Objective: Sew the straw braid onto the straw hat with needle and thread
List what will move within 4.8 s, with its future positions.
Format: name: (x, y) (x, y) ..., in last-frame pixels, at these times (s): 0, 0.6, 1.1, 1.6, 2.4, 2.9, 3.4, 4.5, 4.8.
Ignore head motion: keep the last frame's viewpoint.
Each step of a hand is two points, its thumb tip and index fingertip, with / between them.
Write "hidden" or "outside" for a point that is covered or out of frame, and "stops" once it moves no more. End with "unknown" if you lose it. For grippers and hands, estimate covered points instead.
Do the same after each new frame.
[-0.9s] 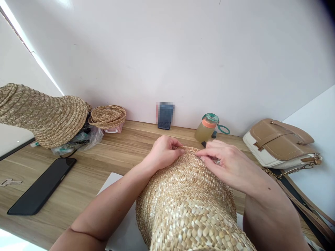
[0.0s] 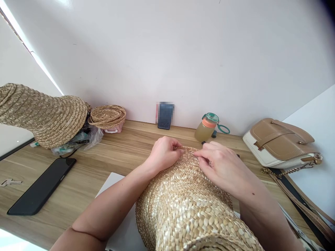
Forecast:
woven straw hat: (186, 206) (188, 208) (190, 207) (199, 202) stops
sewing needle with thread: (191, 153) (189, 153) (197, 157) (205, 162) (200, 147) (197, 139) (196, 134) (206, 134) (207, 140)
left hand: (183, 151)/(183, 152) (184, 153)/(185, 155) (185, 152)/(186, 156) (191, 154)/(192, 156) (192, 154)/(192, 153) stops
right hand: (202, 156)/(196, 164) (200, 157)/(194, 160) (195, 151)/(191, 144) (196, 148)/(197, 153) (192, 139)/(195, 147) (196, 137)/(195, 139) (196, 140)/(195, 137) (207, 133)/(208, 132) (208, 140)/(205, 141)

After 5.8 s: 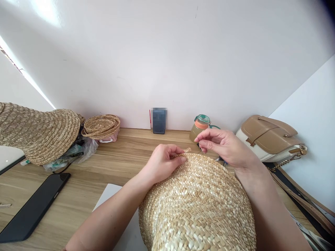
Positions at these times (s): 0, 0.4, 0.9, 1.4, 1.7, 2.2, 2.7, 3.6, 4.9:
woven straw hat: (197, 206) (197, 206) (196, 206) (197, 207) (197, 208) (199, 211) (200, 211) (199, 210) (185, 213)
sewing needle with thread: (197, 143) (190, 152) (190, 148) (193, 152) (190, 153) (191, 154) (190, 155) hidden hidden
left hand: (187, 159)/(186, 158) (188, 159)/(187, 159) (187, 160)/(184, 160) (187, 160)/(185, 161) (187, 160)/(189, 161) (188, 162)/(192, 162) (188, 163)/(192, 164) (186, 162)/(190, 164) (181, 160)/(183, 163)
right hand: (197, 143)/(196, 143) (195, 153)/(191, 155) (197, 149)/(192, 151) (198, 153)/(191, 158) (196, 153)/(190, 157) (195, 154)/(190, 158) (193, 156)/(191, 162) (189, 154)/(182, 149) (186, 161)/(183, 170)

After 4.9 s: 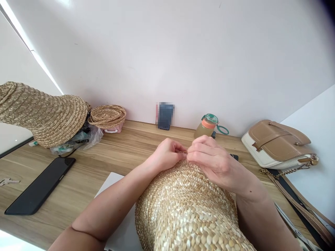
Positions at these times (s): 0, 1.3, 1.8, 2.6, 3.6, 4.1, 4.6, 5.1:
woven straw hat: (187, 208) (190, 208) (189, 208) (191, 209) (192, 211) (193, 213) (194, 212) (206, 203)
left hand: (187, 156)/(188, 160) (189, 156)/(190, 157) (189, 156)/(190, 157) (188, 157)/(189, 158) (187, 158)/(187, 161) (185, 157)/(186, 159) (186, 156)/(187, 158) (193, 155)/(194, 155)
right hand: (194, 157)/(190, 166) (207, 157)/(201, 163) (209, 159)/(203, 166) (207, 162)/(203, 169) (207, 166)/(209, 177) (203, 163)/(202, 171) (200, 157)/(190, 144) (196, 153)/(197, 156)

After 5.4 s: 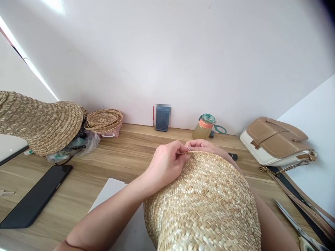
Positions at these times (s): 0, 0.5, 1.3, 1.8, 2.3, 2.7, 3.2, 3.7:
sewing needle with thread: hidden hidden (195, 143) (194, 139) (199, 138) (202, 137) (203, 137) (214, 130)
right hand: (187, 149)/(188, 153) (188, 146)/(190, 151) (193, 136)/(195, 139) (195, 138)/(196, 138) (198, 136)/(200, 137) (202, 135)/(203, 136) (204, 135)/(204, 136) (215, 128)/(215, 129)

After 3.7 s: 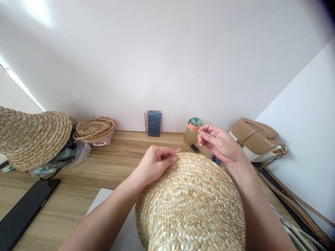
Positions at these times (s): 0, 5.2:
woven straw hat: (191, 205) (161, 141)
white-handled scissors: (285, 224) (232, 169)
left hand: (181, 159)/(183, 160) (173, 156)/(178, 145)
right hand: (200, 132)/(201, 133) (228, 191)/(248, 192)

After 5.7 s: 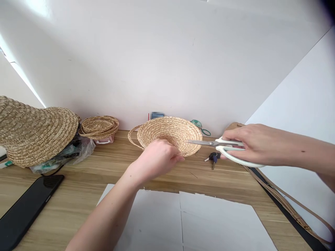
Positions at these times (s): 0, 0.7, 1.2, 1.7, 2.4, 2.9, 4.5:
white-handled scissors: (220, 145) (221, 154) (218, 153) (216, 153) (213, 153) (208, 154) (246, 192)
left hand: (181, 157)/(171, 165) (177, 154)/(171, 165) (175, 154)/(169, 165) (174, 155)/(168, 165) (173, 154)/(168, 165) (173, 154)/(167, 164) (177, 155)/(168, 164)
right hand: (221, 153)/(231, 154) (227, 164)/(245, 164) (222, 164)/(243, 161) unknown

